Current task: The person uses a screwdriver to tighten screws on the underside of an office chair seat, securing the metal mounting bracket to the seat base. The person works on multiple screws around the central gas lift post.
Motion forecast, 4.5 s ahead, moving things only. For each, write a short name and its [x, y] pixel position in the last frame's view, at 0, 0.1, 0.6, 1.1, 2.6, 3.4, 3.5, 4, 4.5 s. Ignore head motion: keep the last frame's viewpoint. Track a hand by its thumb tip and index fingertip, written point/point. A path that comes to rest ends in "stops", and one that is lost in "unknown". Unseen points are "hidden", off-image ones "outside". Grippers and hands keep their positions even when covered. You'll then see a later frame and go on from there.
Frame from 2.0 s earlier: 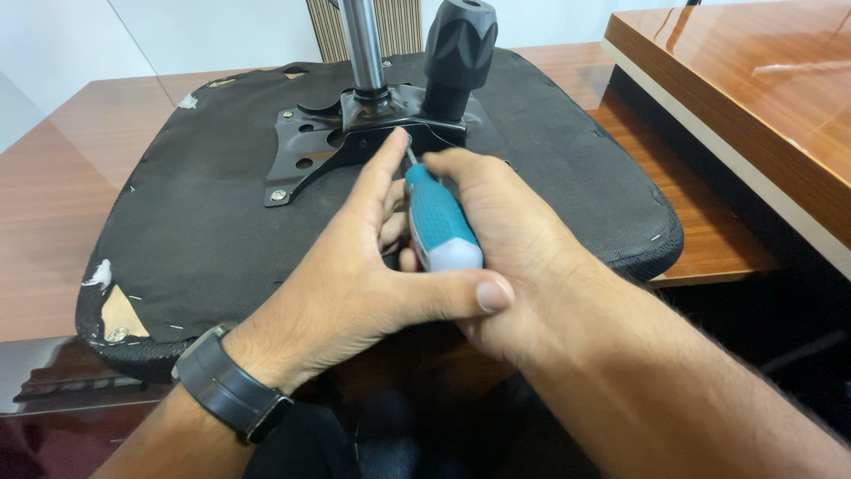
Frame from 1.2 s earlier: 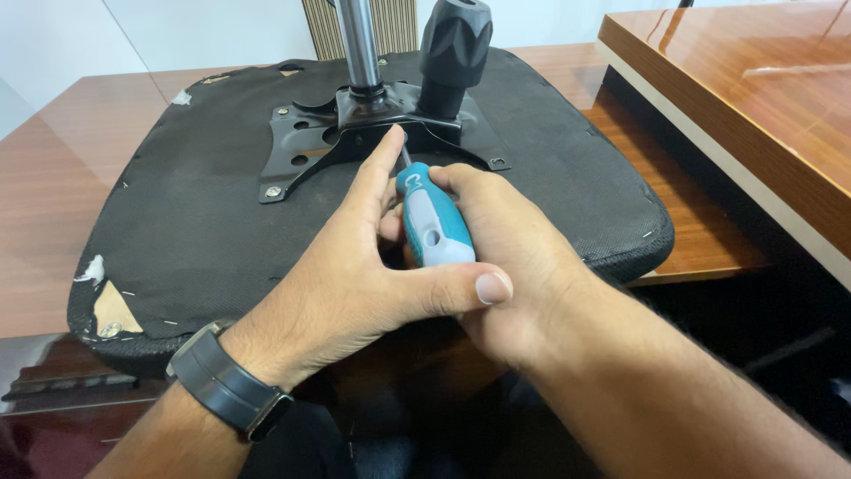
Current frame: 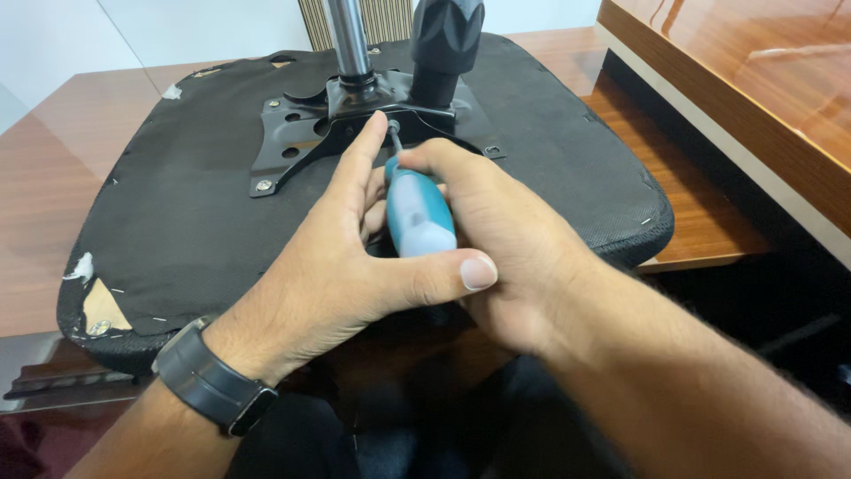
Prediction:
right hand: [407, 151]/[380, 191] [422, 156]/[389, 195] [420, 159]/[399, 215] [411, 148]/[392, 202] [422, 150]/[382, 182] [408, 143]/[385, 188] stops

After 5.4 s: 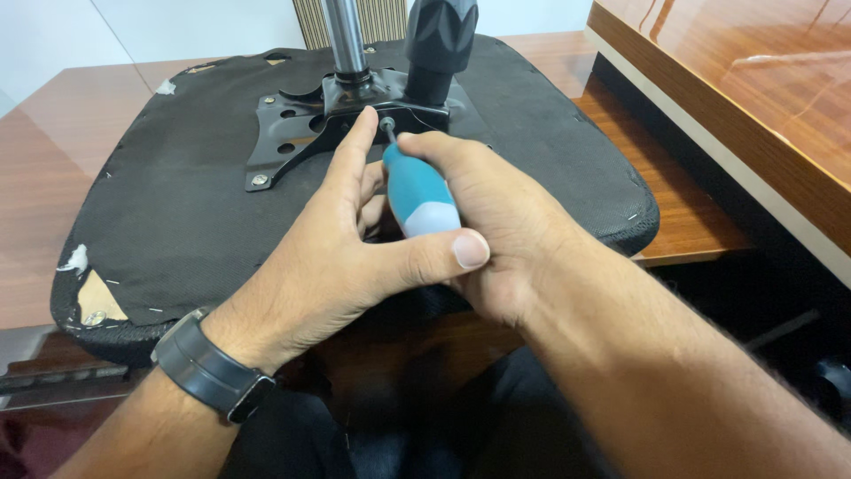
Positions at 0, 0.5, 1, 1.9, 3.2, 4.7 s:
right hand: [416, 142]/[392, 183] [415, 136]/[391, 181] [418, 150]/[386, 186] [411, 139]/[382, 190] [403, 144]/[387, 189] [413, 154]/[384, 200]

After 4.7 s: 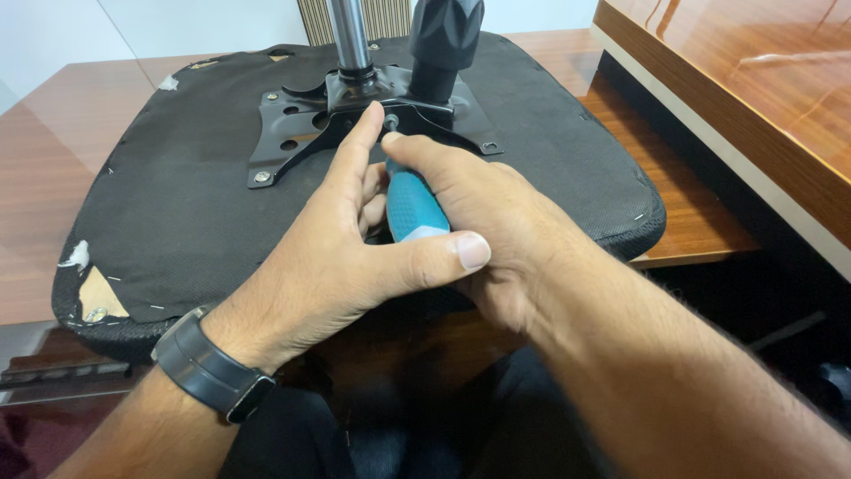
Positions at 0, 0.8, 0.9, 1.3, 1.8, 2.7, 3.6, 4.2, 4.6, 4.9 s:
teal and gray screwdriver: [412, 200] [423, 196] [423, 197] [420, 192] [419, 188] [413, 186] [398, 221] [363, 220] [404, 203] [391, 215]
left hand: [454, 252]/[372, 118] [459, 265]/[373, 115] [460, 269]/[373, 114] [461, 258]/[373, 114] [448, 246]/[369, 118] [451, 237]/[416, 152] [370, 166]/[386, 192] [380, 146]/[395, 180] [397, 136]/[414, 199] [385, 138]/[408, 178]
right hand: [415, 150]/[386, 196] [428, 156]/[391, 186] [430, 158]/[394, 188] [417, 139]/[391, 178] [418, 136]/[393, 175] [413, 135]/[388, 179] [371, 142]/[363, 194] [389, 150]/[361, 203] [419, 131]/[393, 168] [391, 131]/[374, 194]

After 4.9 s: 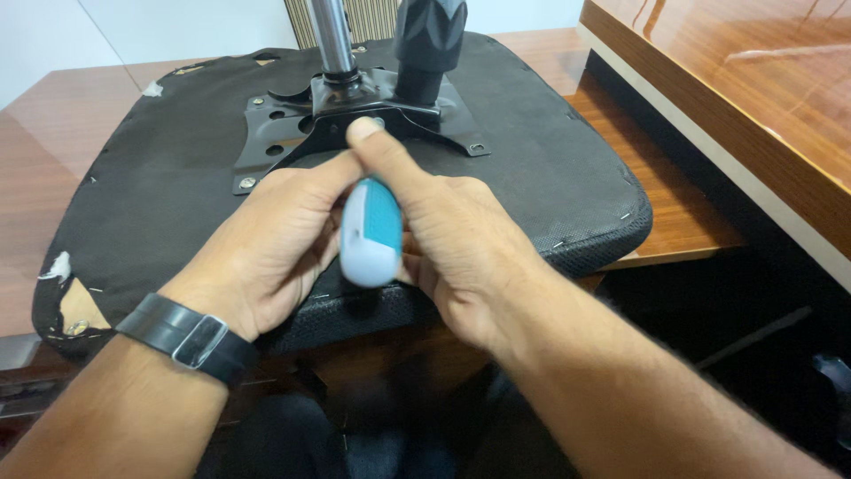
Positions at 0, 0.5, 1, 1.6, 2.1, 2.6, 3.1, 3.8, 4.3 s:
teal and gray screwdriver: [371, 220] [361, 220] [381, 212] [400, 217] [401, 218] [385, 215] [382, 223] [387, 253] [372, 239]
left hand: [362, 144]/[387, 182] [349, 146]/[384, 196] [358, 149]/[377, 207] [371, 150]/[391, 212] [371, 154]/[391, 218] [363, 142]/[373, 217] [366, 138]/[381, 214] [375, 170]/[390, 228] [357, 150]/[388, 217]
right hand: [367, 136]/[354, 200] [372, 163]/[363, 199] [372, 143]/[352, 192] [400, 166]/[367, 196] [409, 172]/[366, 201] [384, 163]/[359, 192] [387, 168]/[359, 200] [371, 166]/[386, 263] [360, 175]/[358, 240]

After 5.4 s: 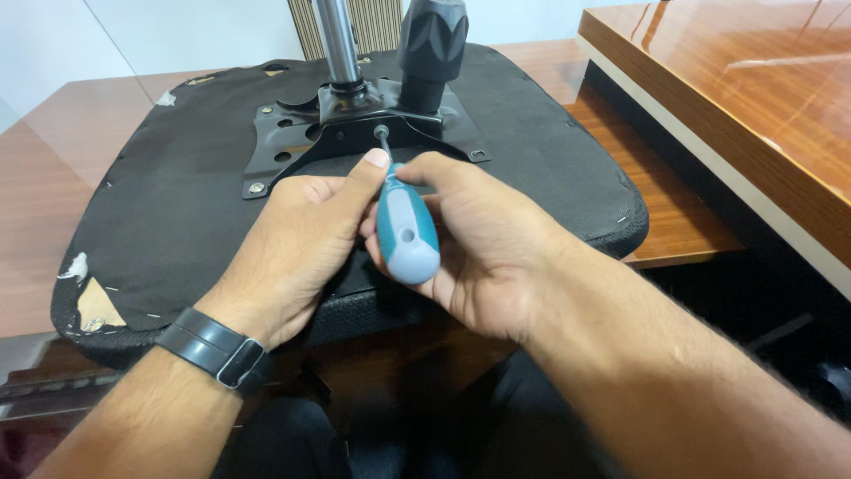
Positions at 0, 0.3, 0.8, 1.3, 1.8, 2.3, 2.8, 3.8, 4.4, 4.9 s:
teal and gray screwdriver: [403, 217] [405, 207] [411, 215] [412, 202] [409, 225] [412, 226] [389, 221] [413, 221] [393, 206] [397, 216]
right hand: [390, 161]/[375, 199] [396, 162]/[386, 192] [395, 163]/[386, 194] [398, 148]/[391, 181] [386, 158]/[382, 199] [391, 163]/[384, 197] [382, 159]/[380, 206] [388, 162]/[380, 199] [388, 149]/[381, 191] [384, 158]/[375, 195]

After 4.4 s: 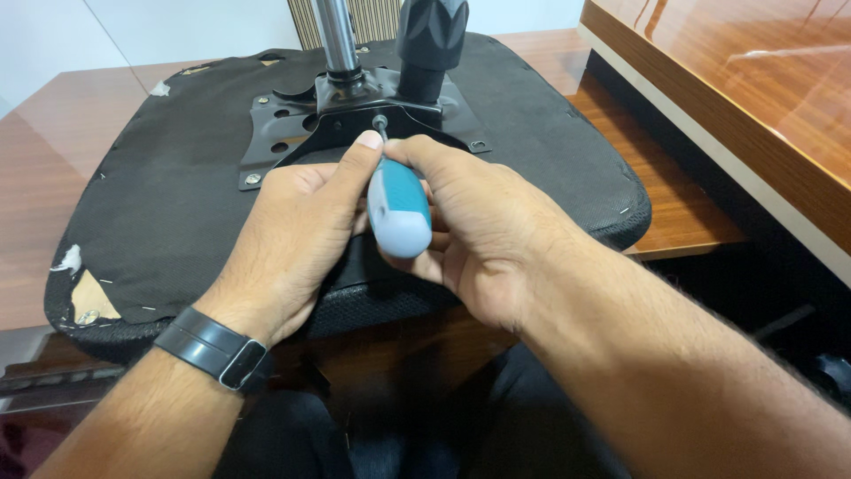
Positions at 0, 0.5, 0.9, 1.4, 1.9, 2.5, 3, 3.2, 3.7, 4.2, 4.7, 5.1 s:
teal and gray screwdriver: [395, 198] [398, 208] [404, 201] [407, 220] [414, 222] [398, 218] [403, 200] [417, 202] [410, 200] [407, 198] [410, 196] [396, 203]
left hand: [366, 137]/[397, 209] [371, 143]/[395, 216] [374, 148]/[404, 205] [373, 146]/[397, 213] [380, 150]/[397, 210] [377, 146]/[402, 212] [367, 143]/[402, 199] [376, 146]/[403, 207] [374, 138]/[381, 223] [374, 135]/[384, 218] [373, 136]/[399, 210] [368, 135]/[383, 216]
right hand: [389, 139]/[383, 182] [385, 149]/[376, 187] [392, 154]/[392, 181] [392, 163]/[380, 189] [386, 160]/[385, 204] [386, 153]/[384, 199] [390, 143]/[381, 184] [402, 144]/[383, 182] [390, 137]/[387, 181] [395, 144]/[390, 182] [397, 145]/[392, 181] [379, 133]/[381, 184]

